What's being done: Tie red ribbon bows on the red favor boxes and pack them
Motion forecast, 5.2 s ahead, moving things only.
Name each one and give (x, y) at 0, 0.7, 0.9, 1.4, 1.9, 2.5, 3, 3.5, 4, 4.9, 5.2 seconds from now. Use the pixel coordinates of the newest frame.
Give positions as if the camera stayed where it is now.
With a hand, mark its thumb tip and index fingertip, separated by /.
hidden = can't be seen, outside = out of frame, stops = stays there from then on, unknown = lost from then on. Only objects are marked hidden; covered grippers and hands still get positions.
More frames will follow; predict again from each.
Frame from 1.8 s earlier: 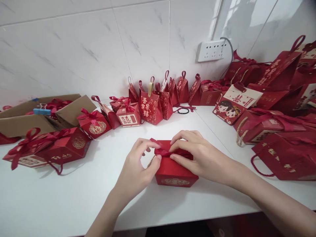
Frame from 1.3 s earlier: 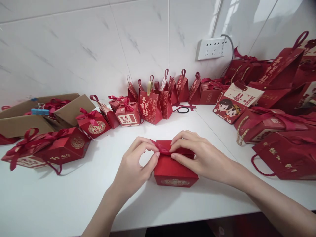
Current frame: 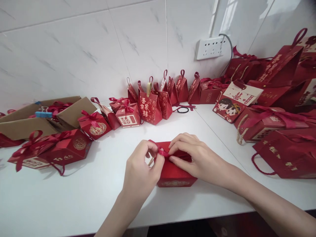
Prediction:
red favor box with gold rope handles and ribbon: (175, 167) (174, 171) (174, 172) (172, 173) (171, 172) (174, 176) (177, 190) stops
left hand: (156, 153)/(157, 156) (154, 155)/(156, 155) (158, 156)/(160, 152) (160, 154)/(157, 160) (156, 153)/(157, 159) (159, 160)/(154, 162) (161, 163)/(154, 164) (160, 166)/(160, 170) (168, 169)/(158, 171) (164, 165)/(160, 159) (166, 165)/(164, 162)
right hand: (172, 156)/(171, 158) (165, 152)/(167, 157) (162, 154)/(164, 156) (186, 156)/(193, 160) (178, 150)/(181, 155) (179, 150)/(184, 156) (182, 157)/(192, 167) (182, 160)/(183, 165) (181, 172)/(187, 174) (181, 166)/(193, 168) (186, 169)/(192, 168)

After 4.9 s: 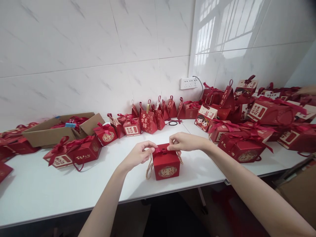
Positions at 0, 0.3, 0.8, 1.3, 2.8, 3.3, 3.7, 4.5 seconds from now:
left hand: (158, 148)/(156, 149) (159, 148)/(158, 150) (160, 147)/(155, 152) (161, 148)/(157, 153) (154, 157)/(150, 165) (154, 158)/(150, 165) (156, 160)/(144, 152) (153, 155)/(150, 149)
right hand: (167, 150)/(174, 151) (170, 151)/(173, 151) (166, 153)/(175, 149) (167, 154)/(174, 153) (175, 149)/(181, 150) (177, 150)/(184, 153) (181, 144)/(176, 150) (173, 170)/(172, 159)

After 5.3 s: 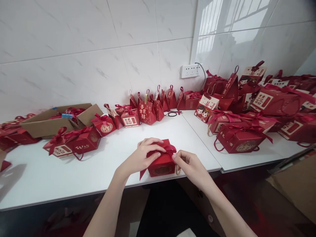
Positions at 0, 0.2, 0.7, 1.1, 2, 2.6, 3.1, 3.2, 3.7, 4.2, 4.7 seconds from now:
left hand: (159, 153)/(166, 154) (159, 152)/(166, 152) (164, 150)/(163, 150) (163, 146)/(161, 150) (164, 146)/(162, 149) (162, 149)/(161, 150) (163, 148)/(161, 150) (163, 148)/(161, 150) (149, 149)/(149, 143) (149, 148)/(150, 149) (148, 149)/(148, 146)
right hand: (172, 154)/(177, 166) (172, 155)/(177, 167) (172, 159)/(179, 170) (173, 161)/(177, 174) (142, 171)/(141, 186) (150, 181)/(150, 204) (157, 190)/(160, 214) (158, 197)/(169, 220) (172, 138)/(175, 145) (171, 142)/(169, 144) (170, 140)/(170, 143)

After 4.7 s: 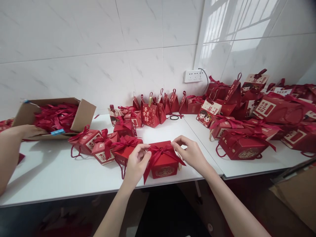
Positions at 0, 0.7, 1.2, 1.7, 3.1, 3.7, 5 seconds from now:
red favor box with gold rope handles and ribbon: (163, 160) (163, 160) (164, 160) (164, 158) (165, 158) (166, 158) (220, 166)
left hand: (150, 151)/(150, 149) (153, 149)/(152, 148) (149, 151)/(150, 148) (148, 150)/(150, 151) (150, 150)/(150, 153) (151, 151)/(150, 154) (194, 165)/(189, 170)
right hand: (173, 143)/(173, 147) (174, 145)/(172, 146) (173, 145)/(172, 146) (174, 145)/(172, 147) (173, 142)/(172, 143) (175, 141)/(176, 139) (222, 184)/(245, 151)

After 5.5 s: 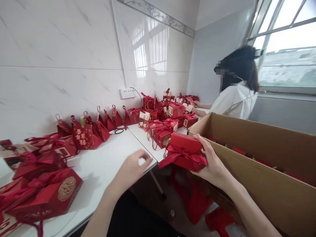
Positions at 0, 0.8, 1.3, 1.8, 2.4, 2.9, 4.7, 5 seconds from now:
red favor box with gold rope handles and ribbon: (184, 152) (227, 134) (257, 131) (257, 139) (245, 148) (226, 158) hidden hidden
left hand: (153, 157)/(151, 162) (194, 128)/(193, 121) (213, 150)/(206, 142) (211, 137)/(208, 139) (209, 139)/(209, 139) (209, 139)/(209, 139) (127, 179)/(128, 176) (13, 224)/(13, 215)
right hand: (189, 163)/(197, 135) (229, 149)/(250, 118) (257, 136)/(269, 122) (256, 144)/(270, 132) (251, 154)/(254, 140) (233, 168)/(232, 152) unknown

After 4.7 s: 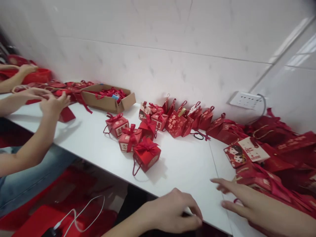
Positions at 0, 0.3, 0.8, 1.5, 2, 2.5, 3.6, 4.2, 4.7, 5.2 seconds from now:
red hexagonal favor box with red handles and bow: (147, 154) (145, 156) (158, 162) (176, 186) (185, 180) (181, 178) (180, 180) (183, 179) stops
left hand: (198, 223)/(202, 222) (134, 161)/(135, 156) (139, 165)/(141, 160) (157, 165)/(159, 163) (169, 185)/(167, 182) (162, 178)/(164, 181) (157, 179)/(161, 187) (174, 177)/(166, 180) (177, 164)/(172, 167) (176, 164)/(173, 169)

